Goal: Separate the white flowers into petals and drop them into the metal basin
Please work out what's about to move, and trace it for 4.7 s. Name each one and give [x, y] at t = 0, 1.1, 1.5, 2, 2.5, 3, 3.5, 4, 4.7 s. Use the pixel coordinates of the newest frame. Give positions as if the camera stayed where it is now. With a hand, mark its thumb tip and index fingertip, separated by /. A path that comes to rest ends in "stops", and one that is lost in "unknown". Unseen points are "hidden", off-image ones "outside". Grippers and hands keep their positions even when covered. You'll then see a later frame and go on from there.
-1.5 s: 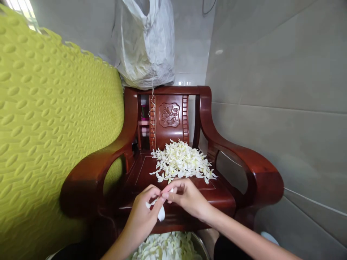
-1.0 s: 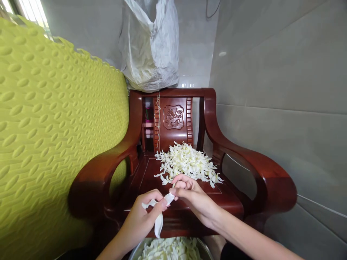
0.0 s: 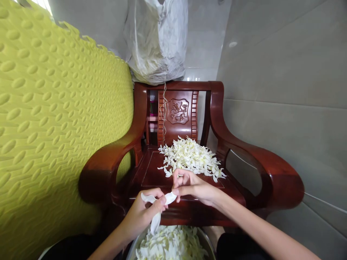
white three-petal flower: [159, 206] [155, 197] [159, 205] [158, 201] [157, 183] [159, 187] [157, 189] [155, 191] [166, 196]
left hand: [169, 196]/[166, 210] [161, 194]/[158, 200] [169, 199]/[163, 206] [167, 195]/[160, 202] [163, 178]/[164, 184] [167, 184]/[165, 186] [161, 189]/[156, 191] [159, 190]/[152, 190] [170, 207]/[167, 181]
right hand: [174, 196]/[176, 187] [170, 193]/[182, 185] [172, 204]/[189, 193] [171, 196]/[189, 189] [175, 176]/[173, 182] [171, 188]/[170, 196] [168, 191]/[175, 187] [164, 193]/[181, 191] [166, 202]/[165, 198]

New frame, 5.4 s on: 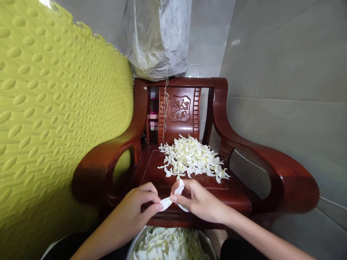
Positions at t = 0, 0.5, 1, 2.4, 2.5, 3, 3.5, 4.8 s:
white three-petal flower: [175, 197] [182, 200] [181, 197] hidden hidden hidden hidden hidden
white three-petal flower: [178, 174] [178, 174] [178, 174] [174, 185] [174, 185] [167, 203] [163, 210] [166, 193]
left hand: [164, 203]/[161, 216] [170, 203]/[163, 224] [159, 205]/[160, 218] [151, 242]/[160, 219] [159, 222]/[162, 203] [168, 199]/[167, 211] [165, 204]/[166, 215] [159, 189]/[161, 190]
right hand: [170, 199]/[173, 201] [180, 205]/[180, 209] [176, 205]/[179, 207] unknown

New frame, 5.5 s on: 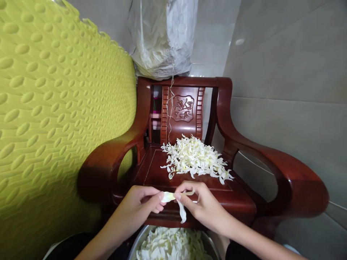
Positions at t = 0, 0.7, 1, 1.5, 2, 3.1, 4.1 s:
white three-petal flower: [175, 199] [176, 220] [179, 214] [173, 194] [173, 206] [169, 202] [177, 210]
left hand: [167, 198]/[169, 207] [166, 205]/[158, 227] [162, 199]/[163, 207] [182, 221]/[176, 234] [175, 215]/[171, 242] [165, 207]/[165, 222] [164, 205]/[163, 215]
right hand: [176, 195]/[174, 201] [175, 214]/[178, 218] [176, 212]/[176, 211] [172, 191]/[175, 189] [173, 206]/[178, 204] [164, 203]/[171, 196] [168, 213]/[168, 211]

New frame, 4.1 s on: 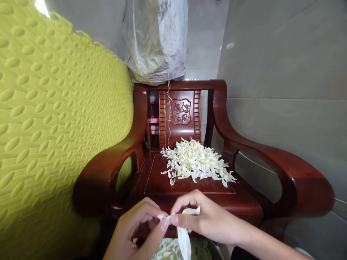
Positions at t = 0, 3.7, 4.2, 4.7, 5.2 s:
white three-petal flower: [180, 222] [172, 202] [175, 194] [164, 192] [166, 200]
left hand: [165, 217]/[165, 229] [169, 204]/[170, 198] [180, 205]/[176, 197] [168, 184]/[166, 191] [179, 196]/[177, 194]
right hand: [170, 227]/[170, 224] [174, 197]/[173, 201] [176, 194]/[172, 187] [173, 191]/[173, 195] [179, 193]/[180, 187]

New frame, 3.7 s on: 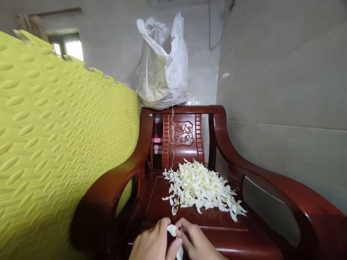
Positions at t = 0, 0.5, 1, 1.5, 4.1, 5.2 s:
white three-petal flower: [175, 236] [177, 225] [166, 221] [168, 232] [180, 233] [190, 244]
left hand: [171, 238]/[171, 230] [182, 240]/[179, 229] [171, 213]/[168, 221] [182, 227]/[179, 226] [184, 230]/[196, 235] [191, 239]/[192, 251]
right hand: [176, 229]/[175, 235] [178, 225]/[174, 216] [176, 221]/[175, 226] [182, 224]/[182, 216] [189, 228]/[187, 226] [199, 238]/[220, 237]

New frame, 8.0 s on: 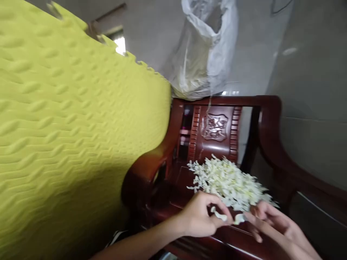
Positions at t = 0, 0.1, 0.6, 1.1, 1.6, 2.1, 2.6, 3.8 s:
white three-petal flower: [230, 218] [224, 221] [212, 202] [212, 213] [202, 198] hidden hidden hidden
white three-petal flower: hidden hidden hidden hidden hidden hidden [269, 224] [221, 202]
left hand: [233, 223]/[233, 219] [224, 218]/[232, 221] [222, 206]/[217, 203] [229, 226]/[220, 217] [201, 195]/[199, 192] outside outside/[206, 258] [215, 210]/[210, 188]
right hand: [245, 217]/[261, 231] [244, 226]/[265, 239] [246, 208]/[244, 216] [228, 224]/[225, 232] [223, 212]/[222, 219] [258, 222]/[260, 218] [258, 231]/[260, 228] [238, 202]/[238, 212]

